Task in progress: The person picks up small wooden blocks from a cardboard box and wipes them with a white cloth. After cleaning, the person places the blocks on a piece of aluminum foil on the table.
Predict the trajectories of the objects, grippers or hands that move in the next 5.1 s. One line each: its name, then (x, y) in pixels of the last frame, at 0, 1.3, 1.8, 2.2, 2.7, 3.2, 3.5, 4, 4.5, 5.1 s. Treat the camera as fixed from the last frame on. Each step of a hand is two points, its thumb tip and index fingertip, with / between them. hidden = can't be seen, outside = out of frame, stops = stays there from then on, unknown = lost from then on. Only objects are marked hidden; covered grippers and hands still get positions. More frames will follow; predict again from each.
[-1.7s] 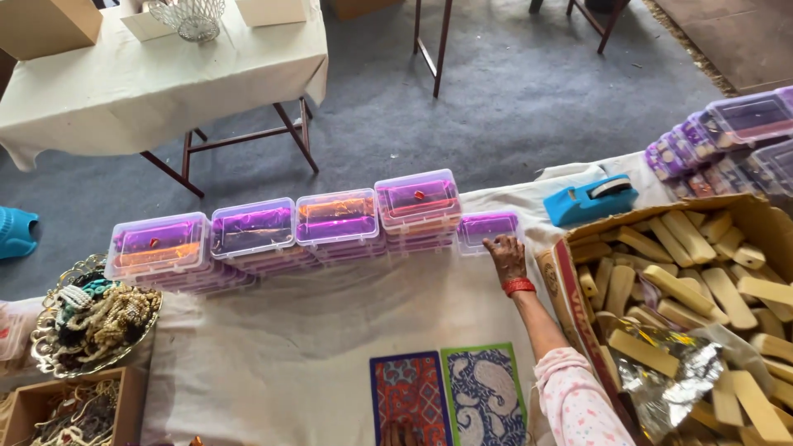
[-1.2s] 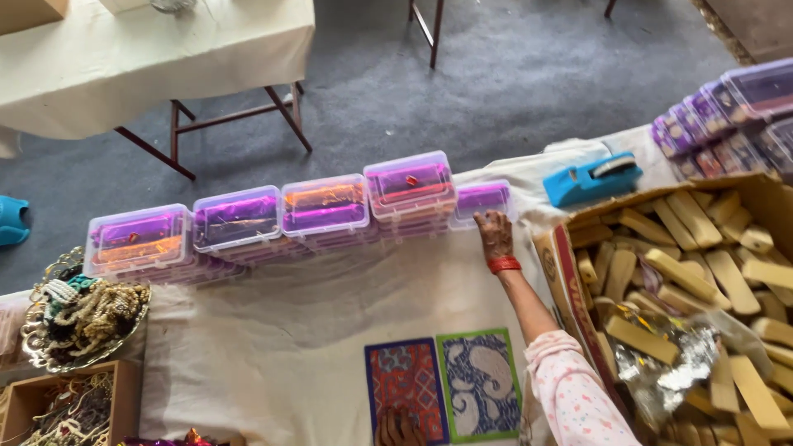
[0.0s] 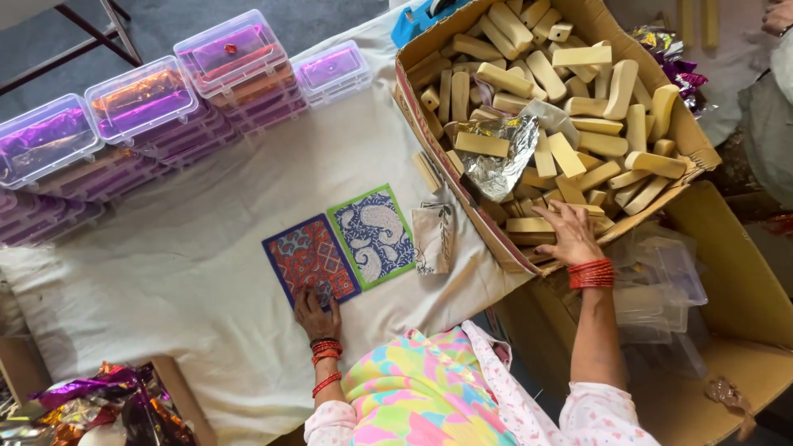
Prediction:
grooved wooden block: (530, 229) (351, 273) stops
pale wooden block: (428, 172) (428, 172) (412, 183) (347, 271) (344, 299) (359, 291) (352, 297) (340, 310) (340, 308) (341, 300)
white wiping cloth: (432, 238) (432, 238) (432, 238) (432, 238) (430, 245) (383, 247) (325, 320) (321, 304) (306, 304) (303, 286)
left hand: (332, 298)/(312, 288) (347, 295)/(352, 289) (357, 295)/(355, 290) (333, 286)/(338, 275) (330, 295)/(349, 280) (347, 287)/(349, 272) (330, 287)/(340, 267) (294, 300)/(326, 267) (281, 304)/(321, 271) (288, 298)/(324, 266)
right hand: (539, 249)/(536, 209) (383, 218)/(396, 197) (430, 187)/(422, 174) (370, 280)/(366, 261) (434, 243)/(460, 230) (399, 264)/(398, 249) (377, 312)/(343, 306) (370, 302)/(334, 301) (354, 297)/(318, 291) (356, 292)/(324, 274)

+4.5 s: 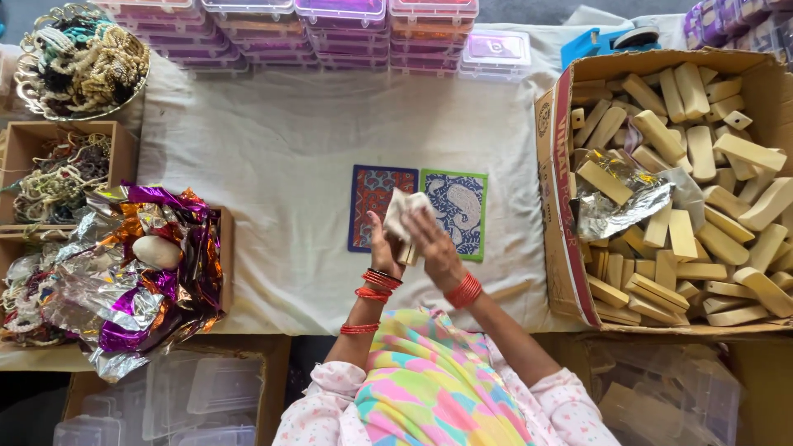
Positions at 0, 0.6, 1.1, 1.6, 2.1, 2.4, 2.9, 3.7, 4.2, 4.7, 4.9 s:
pale wooden block: (408, 248) (413, 241) (408, 241) (402, 246) (408, 246) (411, 246) (410, 241) (391, 221) (393, 220) (397, 219) (409, 243)
white wiping cloth: (406, 216) (415, 198) (406, 201) (400, 214) (401, 232) (415, 201) (415, 201) (386, 246) (389, 248) (391, 248) (420, 199)
left hand: (364, 214)/(407, 208) (372, 213)/(413, 205) (375, 212)/(407, 205) (366, 214)/(404, 204) (355, 216)/(402, 204) (370, 216)/(415, 212) (401, 219)/(412, 213) (374, 216)/(390, 204) (371, 214)/(392, 208) (362, 212)/(395, 204) (386, 211)/(415, 210)
right hand: (429, 244)/(406, 219) (434, 239)/(421, 206) (428, 240)/(414, 213) (429, 252)/(402, 228) (419, 263)/(396, 243) (436, 236)/(418, 207) (426, 240)/(427, 204) (415, 279)/(391, 251) (422, 276)/(389, 253) (420, 276)/(391, 252) (435, 241)/(413, 211)

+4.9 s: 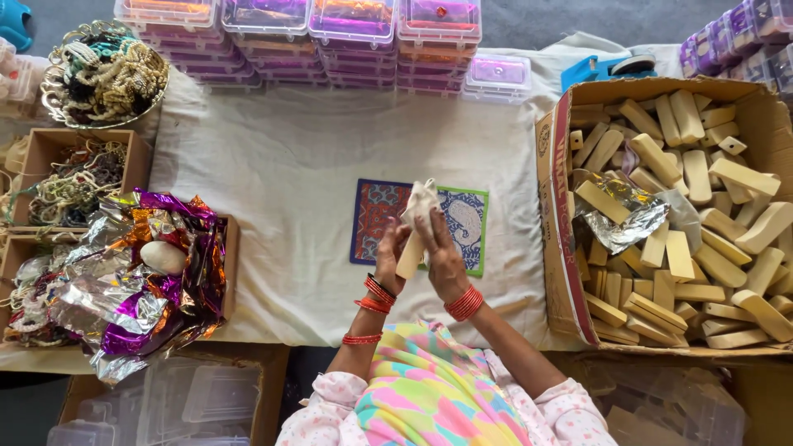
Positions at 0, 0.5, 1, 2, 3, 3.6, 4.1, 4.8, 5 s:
white wiping cloth: (421, 207) (420, 218) (416, 225) (418, 215) (418, 219) (426, 208) (431, 207) (408, 236) (410, 230)
left hand: (388, 221)/(417, 221) (403, 227)/(411, 219) (396, 225)/(406, 220) (402, 230)/(408, 222) (388, 225)/(410, 224) (392, 222)/(417, 225) (407, 230)/(415, 222) (392, 223)/(407, 213) (397, 229)/(409, 216)
right hand: (436, 251)/(415, 221) (428, 264)/(424, 226) (422, 270)/(423, 233) (432, 264)/(418, 226) (435, 261)/(416, 229) (438, 249)/(424, 219) (437, 259)/(435, 222) (425, 279)/(413, 248) (428, 269)/(413, 238)

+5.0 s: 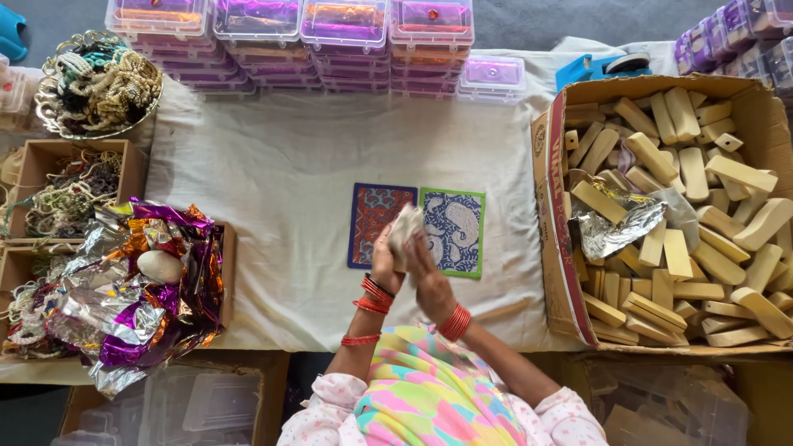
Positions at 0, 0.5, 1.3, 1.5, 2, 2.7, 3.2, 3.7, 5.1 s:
pale wooden block: (400, 260) (406, 256) (415, 249) (395, 234) (395, 231) (408, 260) (406, 257) (403, 227) (400, 257)
white wiping cloth: (405, 230) (401, 236) (424, 208) (394, 256) (393, 254) (415, 223) (415, 218) (402, 243) (407, 229)
left hand: (393, 229)/(405, 216) (389, 225)/(396, 210) (402, 228)/(411, 214) (378, 223)/(390, 211) (364, 224)/(391, 212) (380, 226)/(413, 220) (364, 225)/(411, 220) (385, 227)/(402, 221) (391, 226)/(401, 213)
right hand: (425, 269)/(409, 238) (423, 276)/(407, 243) (434, 260)/(425, 223) (421, 286)/(404, 254) (420, 289)/(401, 257) (432, 259)/(410, 236) (432, 255)/(411, 229) (424, 274)/(406, 244) (424, 273)/(408, 241)

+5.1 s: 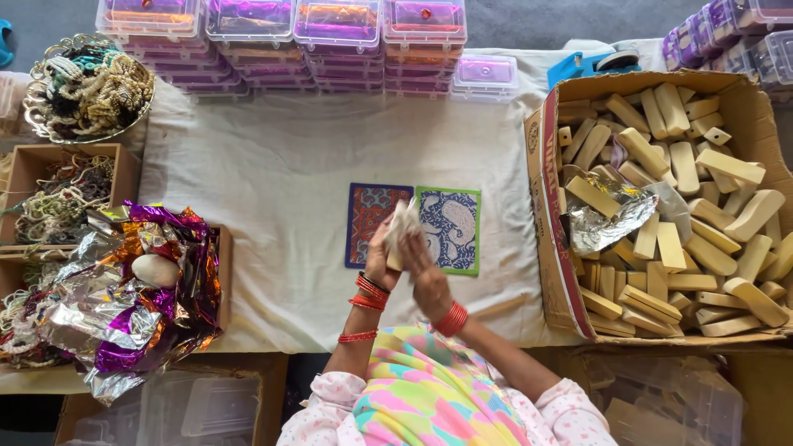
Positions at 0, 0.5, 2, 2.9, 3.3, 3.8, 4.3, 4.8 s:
pale wooden block: (395, 258) (404, 255) (410, 261) (391, 234) (407, 254) (415, 251) (412, 254) (406, 259)
white wiping cloth: (403, 229) (413, 216) (418, 211) (392, 262) (421, 217) (429, 210) (428, 211) (415, 220)
left hand: (386, 226)/(396, 213) (393, 229)/(404, 218) (396, 236)/(412, 229) (374, 223)/(393, 218) (402, 232)/(409, 220) (408, 233)/(406, 217) (407, 236)/(411, 225) (401, 238)/(404, 226)
right hand: (420, 273)/(404, 242) (426, 261)/(410, 229) (431, 259)/(412, 227) (416, 299)/(401, 264) (433, 264)/(424, 225) (429, 258)/(432, 220) (436, 264)/(428, 227) (428, 265)/(414, 233)

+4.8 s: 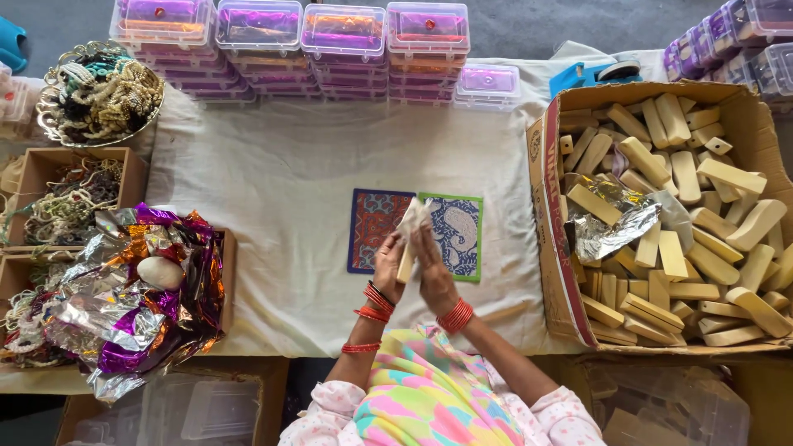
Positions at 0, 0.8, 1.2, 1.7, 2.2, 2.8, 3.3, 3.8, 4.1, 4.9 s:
pale wooden block: (406, 260) (399, 234) (413, 259) (419, 255) (413, 253) (414, 256) (411, 256) (408, 261) (407, 262) (403, 265)
white wiping cloth: (415, 221) (398, 247) (424, 215) (434, 212) (426, 212) (429, 211) (425, 217) (414, 233) (409, 244) (409, 238)
right hand: (427, 266)/(414, 234) (420, 284)/(403, 252) (432, 256)/(422, 222) (439, 262)/(436, 222) (437, 260)/(428, 224) (438, 255)/(432, 220) (438, 259)/(429, 223) (432, 271)/(419, 239) (427, 280)/(418, 248) (429, 271)/(412, 242)

